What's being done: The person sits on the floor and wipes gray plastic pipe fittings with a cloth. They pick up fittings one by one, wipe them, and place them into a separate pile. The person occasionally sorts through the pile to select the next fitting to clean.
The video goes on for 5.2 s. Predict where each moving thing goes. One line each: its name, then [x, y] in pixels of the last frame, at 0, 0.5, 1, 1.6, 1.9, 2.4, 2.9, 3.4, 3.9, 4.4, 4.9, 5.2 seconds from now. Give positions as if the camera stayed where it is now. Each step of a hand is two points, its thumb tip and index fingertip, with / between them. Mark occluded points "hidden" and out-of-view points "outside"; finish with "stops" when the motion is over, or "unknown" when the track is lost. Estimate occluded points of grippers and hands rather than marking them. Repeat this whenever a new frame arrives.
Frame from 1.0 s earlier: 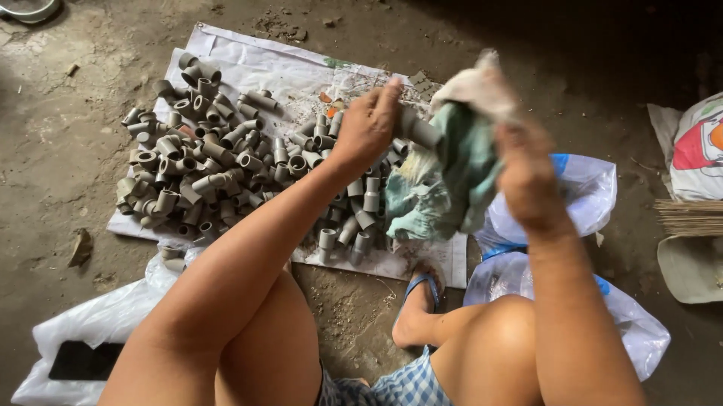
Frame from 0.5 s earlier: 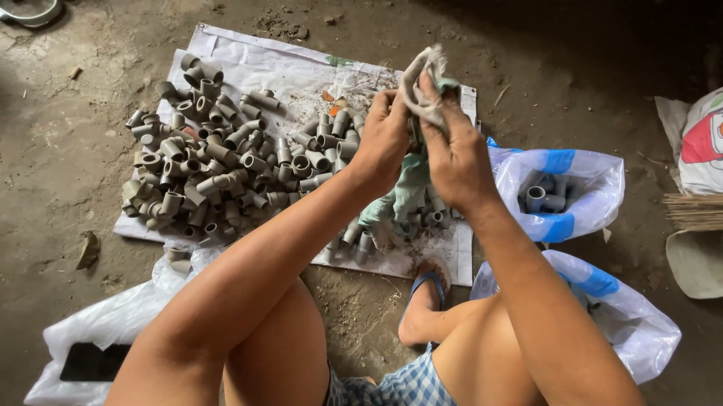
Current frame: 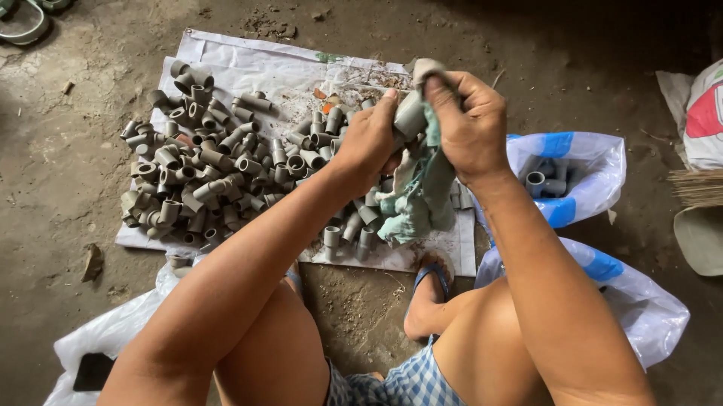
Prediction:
green and white cloth: [423, 175] [430, 174] [445, 170] [443, 156] [431, 160] [394, 195] [404, 182] [407, 189] [417, 160] [410, 187] [408, 194] [385, 169]
gray plastic pipe fitting: [407, 117] [431, 112] [395, 117] [393, 120] [399, 119] [396, 144] [412, 115] [407, 121] [417, 119] [427, 118] [397, 100] [378, 90]
left hand: [393, 92]/[409, 128] [416, 101]/[411, 113] [382, 88]/[389, 112] [379, 92]/[374, 119] [385, 92]/[374, 118] [392, 98]/[392, 128] [399, 100]/[385, 113] [401, 83]/[395, 126] [388, 121]/[402, 148] [408, 105]/[407, 115] [407, 83]/[433, 107] [351, 67]/[404, 99]
right hand: [435, 80]/[424, 87] [456, 79]/[452, 90] [500, 107]/[483, 86] [484, 104]/[458, 113] [483, 103]/[465, 116] [400, 172]/[394, 173] [402, 123]/[399, 121] [407, 132]/[407, 137] [409, 117]/[407, 105] [462, 68]/[425, 94] [427, 96]/[429, 93] [390, 133]/[392, 142]

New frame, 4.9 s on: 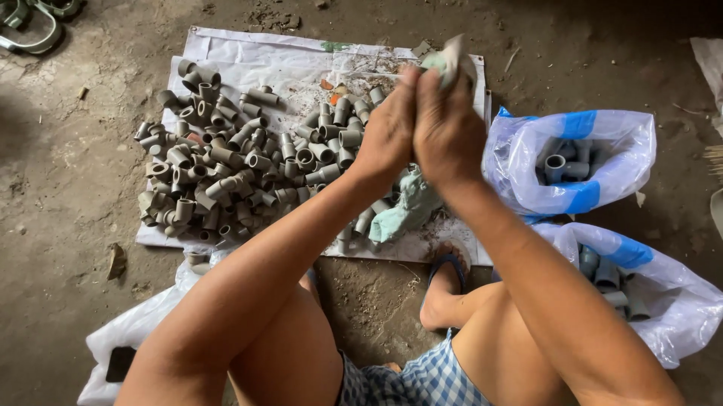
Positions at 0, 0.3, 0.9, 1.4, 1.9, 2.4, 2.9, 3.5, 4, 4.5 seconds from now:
green and white cloth: [413, 186] [389, 161] [391, 169] [400, 224] [406, 209] [412, 196] [459, 118] [386, 166] [402, 183] [424, 219]
gray plastic pipe fitting: [399, 87] [379, 77] [368, 80] [402, 163] [405, 175] [393, 152] [380, 124] [376, 79] [366, 82] hidden
left hand: [407, 68]/[438, 92] [349, 55]/[407, 86] [403, 75]/[393, 70] [391, 164]/[403, 150] [417, 189]/[404, 181] [419, 126]/[401, 138] [413, 94]/[418, 122] [412, 74]/[404, 73] [385, 61]/[382, 76] [421, 145]/[415, 139]
right hand: [430, 81]/[434, 77] [392, 122]/[395, 132] [383, 146]/[396, 148] [400, 200]/[413, 198] [409, 218]/[406, 215] [407, 167]/[405, 168] [495, 58]/[487, 84] [410, 123]/[413, 89] [417, 148]/[429, 146] [407, 160]/[392, 173]

